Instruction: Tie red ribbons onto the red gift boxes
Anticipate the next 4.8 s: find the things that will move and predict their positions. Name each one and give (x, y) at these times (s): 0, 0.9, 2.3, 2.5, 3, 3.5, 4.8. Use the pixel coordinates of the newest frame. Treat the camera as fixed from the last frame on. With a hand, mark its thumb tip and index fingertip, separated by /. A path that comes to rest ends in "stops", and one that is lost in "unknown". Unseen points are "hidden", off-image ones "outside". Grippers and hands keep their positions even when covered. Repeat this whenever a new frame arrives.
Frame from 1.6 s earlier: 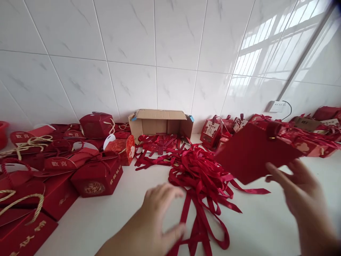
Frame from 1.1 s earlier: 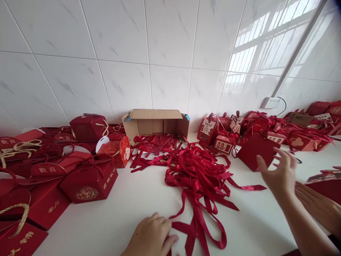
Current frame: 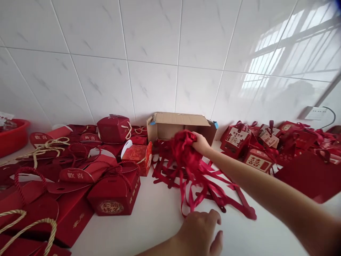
pile of red satin ribbons: (185, 153) (174, 153) (174, 143) stops
bunch of dark red handle strips: hidden hidden (202, 191) (202, 191) (202, 191) (201, 190) (209, 197)
single red satin ribbon: hidden (175, 202) (165, 195) (181, 195) (168, 133) hidden hidden
left hand: (217, 236)/(220, 226) outside/(226, 253) (195, 211)/(194, 203) (183, 214)/(181, 213) (174, 155)/(172, 151) (167, 180)/(169, 181) (182, 193)/(181, 187)
right hand: (188, 151)/(185, 145) (172, 185)/(182, 161) (227, 192)/(226, 188) (229, 196)/(226, 188) (233, 191)/(228, 186) (210, 204)/(215, 197) (232, 215)/(230, 205)

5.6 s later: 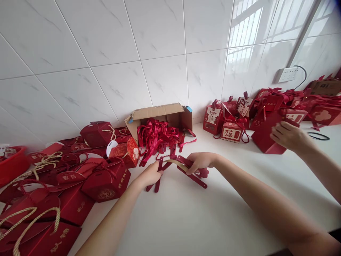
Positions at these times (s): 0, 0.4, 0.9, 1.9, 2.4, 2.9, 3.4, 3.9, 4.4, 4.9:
bunch of dark red handle strips: (184, 167) (178, 170) (175, 171) (182, 162) (189, 168) (188, 169) (189, 171) (189, 170) (188, 170) (185, 174)
single red satin ribbon: hidden hidden hidden hidden hidden (146, 155) (152, 200) (156, 186) (160, 171) (164, 155)
left hand: (165, 172)/(164, 169) (172, 157)/(184, 161) (169, 162)/(175, 162) (184, 170)/(184, 164) (151, 164)/(151, 161) (150, 163)/(148, 157) (157, 252)/(152, 216) unknown
right hand: (189, 176)/(192, 173) (172, 167)/(178, 168) (175, 166)/(178, 167) (174, 157)/(172, 164) (185, 150)/(186, 156) (183, 153)/(185, 157) (183, 155)/(186, 158) (184, 156)/(187, 159) (184, 155)/(186, 157) (183, 153)/(185, 161)

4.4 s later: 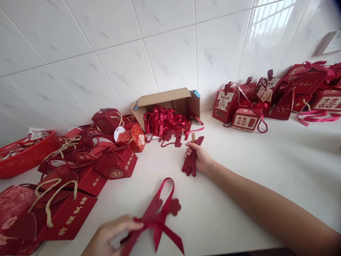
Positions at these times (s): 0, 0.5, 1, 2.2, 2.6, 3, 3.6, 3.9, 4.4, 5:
bunch of dark red handle strips: (192, 157) (189, 160) (187, 165) (207, 144) (203, 143) (204, 140) (204, 141) (197, 148) (206, 139) (207, 140)
single red satin ribbon: (162, 155) (165, 142) (187, 146) (159, 145) stops
right hand: (188, 142)/(189, 145) (185, 140)/(188, 148) (181, 151)/(184, 155) (208, 126)/(207, 132) (204, 124)/(202, 134) (202, 125)/(203, 134) (203, 127)/(204, 134) (195, 127)/(193, 135) (204, 121)/(206, 129) (208, 123)/(212, 131)

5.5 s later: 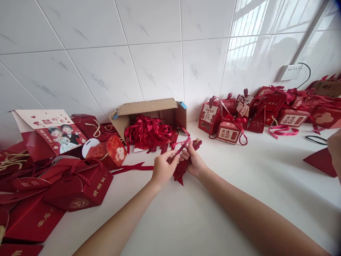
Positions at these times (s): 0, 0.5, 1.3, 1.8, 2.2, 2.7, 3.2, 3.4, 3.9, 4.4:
bunch of dark red handle strips: (185, 161) (192, 155) (193, 156) (192, 154) (192, 156) (192, 156) (192, 156) (191, 157) (186, 163) (187, 161)
left hand: (178, 155)/(179, 152) (170, 154)/(170, 153) (160, 145)/(158, 149) (170, 148)/(168, 152) (166, 155)/(160, 153) (168, 159)/(161, 155) (162, 155)/(159, 153) (157, 147)/(155, 148) (177, 149)/(178, 153) (156, 150)/(155, 147)
right hand: (188, 140)/(186, 147) (193, 141)/(195, 147) (192, 139)/(192, 147) (188, 143)/(191, 148) (189, 144)/(191, 145) (189, 146)/(190, 145) (188, 145)/(193, 146) (189, 145)/(195, 149) (187, 145)/(192, 154) unknown

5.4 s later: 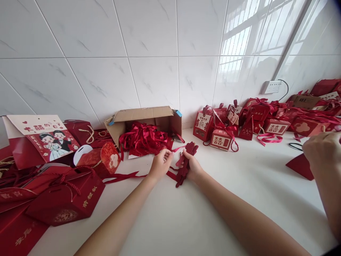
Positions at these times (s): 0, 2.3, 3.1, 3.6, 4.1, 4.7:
bunch of dark red handle strips: (185, 164) (196, 154) (196, 152) (197, 152) (198, 148) (189, 154)
left hand: (175, 156)/(175, 157) (171, 139)/(168, 138) (187, 150)/(188, 155) (181, 144)/(181, 148) (192, 153)/(191, 154) (189, 152)/(188, 157)
right hand: (182, 149)/(184, 157) (192, 142)/(188, 143) (191, 141)/(188, 141) (193, 140)/(189, 142) (191, 142)/(190, 144) (186, 147)/(189, 145)

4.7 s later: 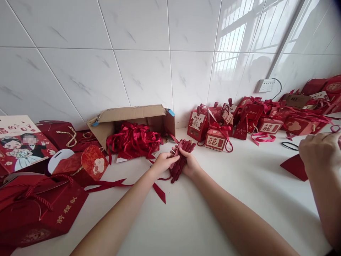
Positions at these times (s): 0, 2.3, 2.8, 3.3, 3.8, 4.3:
dark red handle strip: hidden (163, 141) (170, 138) (172, 135) (169, 134) (171, 139)
dark red handle strip: hidden (169, 140) (175, 137) (182, 135) (185, 137) (180, 138)
left hand: (182, 156)/(180, 161) (168, 147)/(167, 149) (178, 146)/(176, 149) (179, 144)/(179, 148) (174, 141)/(175, 141) (175, 140)/(177, 143)
right hand: (178, 150)/(181, 148) (178, 147)/(181, 149) (185, 147)/(199, 151) (180, 135)/(181, 141) (185, 134)/(187, 138) (175, 140)/(179, 142)

